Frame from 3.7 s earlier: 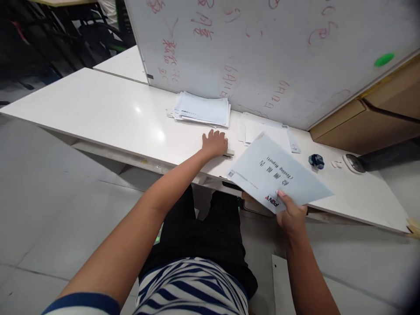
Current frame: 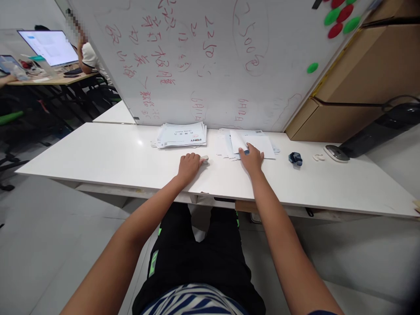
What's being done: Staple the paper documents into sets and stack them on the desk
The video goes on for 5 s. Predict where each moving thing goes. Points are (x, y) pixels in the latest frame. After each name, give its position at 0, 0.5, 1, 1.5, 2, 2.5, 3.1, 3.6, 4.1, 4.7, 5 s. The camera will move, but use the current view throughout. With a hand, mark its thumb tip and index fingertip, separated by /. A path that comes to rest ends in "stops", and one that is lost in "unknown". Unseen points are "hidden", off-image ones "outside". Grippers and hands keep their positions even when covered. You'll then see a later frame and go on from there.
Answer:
beige stapler: (201, 159) (191, 157) stops
paper set with blank white back: (251, 144) (253, 143) (255, 141) (251, 141) (251, 140) (251, 140) (251, 140) (236, 157) (217, 209) (227, 210) (229, 212)
left hand: (204, 161)/(199, 161) (219, 159)/(219, 154) (240, 150)/(231, 143) (238, 147)/(231, 145) (239, 147)/(231, 145) (239, 146)/(233, 143) (242, 145)/(240, 140) (222, 155)/(223, 163) (190, 209)/(195, 211) (189, 206)/(188, 199) (183, 202)/(186, 197)
right hand: (242, 149)/(246, 144) (247, 151)/(242, 148) (244, 147)/(248, 147) (238, 150)/(246, 145) (238, 151)/(244, 145) (237, 148)/(243, 145) (243, 148)/(239, 150) (223, 173)/(220, 170) (239, 214)/(249, 206) (243, 215)/(244, 209) (246, 218)/(248, 213)

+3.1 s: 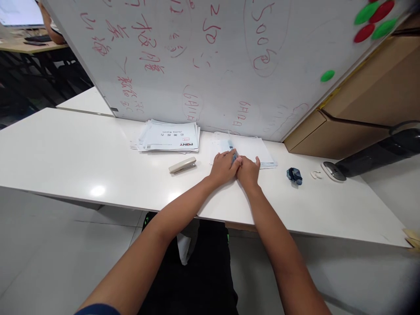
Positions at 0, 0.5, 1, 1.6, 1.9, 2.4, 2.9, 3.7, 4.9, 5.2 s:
paper set with blank white back: (249, 151) (233, 175) (206, 236) (217, 240) (219, 243) (246, 256) (254, 261) (230, 258) (218, 263) (217, 264)
single white paper sheet: hidden hidden hidden (178, 213) (178, 220) (215, 140) (237, 151) stops
left hand: (240, 159)/(238, 151) (217, 173)/(216, 181) (171, 240)/(178, 239) (170, 238)/(170, 223) (163, 233)/(168, 222) (203, 147)/(201, 136) (238, 170)/(232, 158) (190, 238)/(182, 242) (176, 247)/(174, 256) (177, 249)/(176, 257)
right hand: (241, 160)/(235, 161) (216, 194)/(212, 188) (230, 244)/(242, 232) (236, 249)/(237, 234) (239, 250)/(240, 237) (269, 277)/(265, 258) (281, 287)/(275, 265) (252, 271)/(252, 253) (239, 272)/(241, 256) (237, 277)/(238, 261)

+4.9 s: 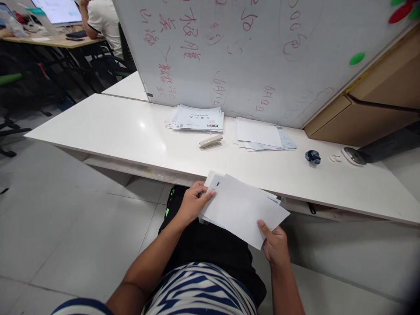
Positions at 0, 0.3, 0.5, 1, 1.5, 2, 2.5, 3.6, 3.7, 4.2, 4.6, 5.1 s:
beige stapler: (211, 142) (211, 142) (211, 142) (211, 142) (211, 142) (211, 142) (211, 142) (211, 157) (210, 159) stops
paper set with blank white back: (244, 210) (243, 212) (242, 213) (246, 209) (246, 211) (258, 185) (234, 159) (254, 201) (248, 198) (228, 183) stops
left hand: (214, 192)/(212, 199) (214, 193)/(212, 201) (214, 193)/(212, 200) (218, 197)/(217, 185) (218, 195)/(215, 200) (223, 182)/(205, 154) (219, 162)/(218, 163) (207, 159)/(214, 154) (206, 163)/(214, 156) (224, 148)/(222, 144) stops
right hand: (260, 220)/(260, 213) (258, 225)/(257, 218) (259, 223)/(257, 216) (261, 218)/(260, 210) (261, 219)/(260, 210) (267, 195)/(274, 185) (245, 164)/(243, 161) (261, 212)/(258, 209) (256, 207)/(253, 205) (238, 191)/(237, 190) stops

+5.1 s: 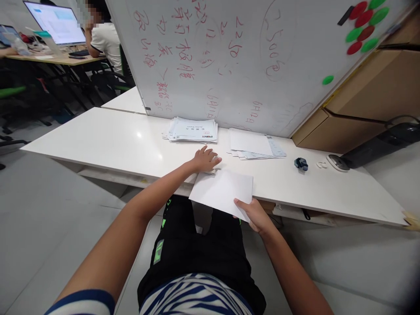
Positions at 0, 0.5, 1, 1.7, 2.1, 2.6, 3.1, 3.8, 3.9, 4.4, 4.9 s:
beige stapler: (208, 170) (209, 170) (206, 169) (204, 169) (204, 169) (207, 168) (209, 171) (212, 160) (215, 157) (214, 154) (209, 153)
paper set with blank white back: (224, 192) (224, 192) (231, 195) (265, 200) (265, 201) (236, 135) (193, 131) stops
single white paper sheet: (250, 143) (250, 143) (250, 143) (250, 143) (250, 143) (250, 143) (250, 143) (250, 143) (250, 143) (261, 131) hidden
left hand: (221, 159)/(218, 156) (223, 162)/(218, 158) (220, 155)/(214, 151) (212, 145)/(214, 149) (210, 142)/(213, 148) (212, 153)/(212, 155) (208, 155)/(207, 156) (213, 146)/(213, 147) (215, 141)/(214, 144) (215, 139)/(213, 143) (236, 139)/(234, 141)
right hand: (233, 199)/(232, 198) (234, 199)/(233, 198) (242, 204)/(242, 203) (276, 215)/(278, 214) (275, 216)/(277, 212) (240, 143)/(244, 139) (203, 133)/(206, 128) (235, 151)/(245, 146) (236, 150)/(245, 146) (248, 145)/(248, 148) (257, 145)/(252, 145)

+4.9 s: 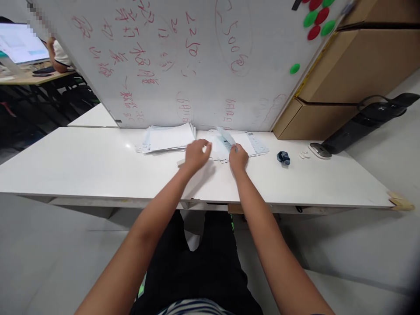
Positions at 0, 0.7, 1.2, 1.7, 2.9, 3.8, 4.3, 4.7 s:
paper set with blank white back: (232, 143) (243, 132) (238, 144) (235, 142) (241, 142) (240, 140) (236, 144) (238, 146)
left hand: (210, 145)/(210, 147) (232, 160)/(226, 150) (227, 154)/(226, 151) (224, 152)/(226, 152) (229, 145)/(229, 145) (232, 155)/(230, 149) (229, 152)/(228, 154) (233, 154)/(233, 156)
right hand: (235, 147)/(232, 147) (244, 144)/(239, 148) (246, 156)/(241, 149) (239, 159)/(236, 150) (251, 153)/(245, 145) (249, 152)/(245, 145) (248, 157)/(240, 148) (244, 155)/(242, 145)

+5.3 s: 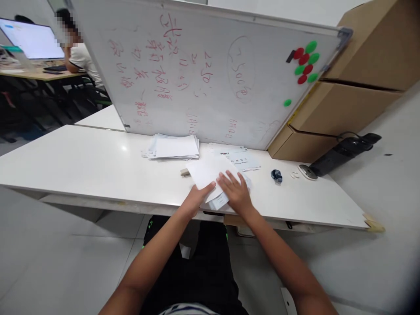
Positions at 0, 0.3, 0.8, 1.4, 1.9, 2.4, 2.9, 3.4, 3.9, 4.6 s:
beige stapler: (185, 171) (185, 171) (185, 171) (185, 171) (193, 173) (192, 187) stops
paper set with blank white back: (215, 178) (197, 192) (204, 189) (202, 221) (249, 229) (232, 222) (213, 209) stops
left hand: (214, 181)/(215, 175) (186, 207)/(189, 202) (188, 197)/(189, 194) (184, 227)/(187, 225) (194, 177)/(195, 173) (193, 191)/(197, 187) (207, 176)/(204, 169) (207, 176)/(203, 172) (207, 176)/(202, 172) (207, 175)/(200, 165)
right hand: (224, 188)/(213, 178) (218, 219)/(216, 197) (218, 198)/(217, 197) (219, 230)/(215, 228) (252, 244)/(253, 237) (242, 239)/(240, 235) (221, 222)/(221, 221) (223, 219)/(223, 217) stops

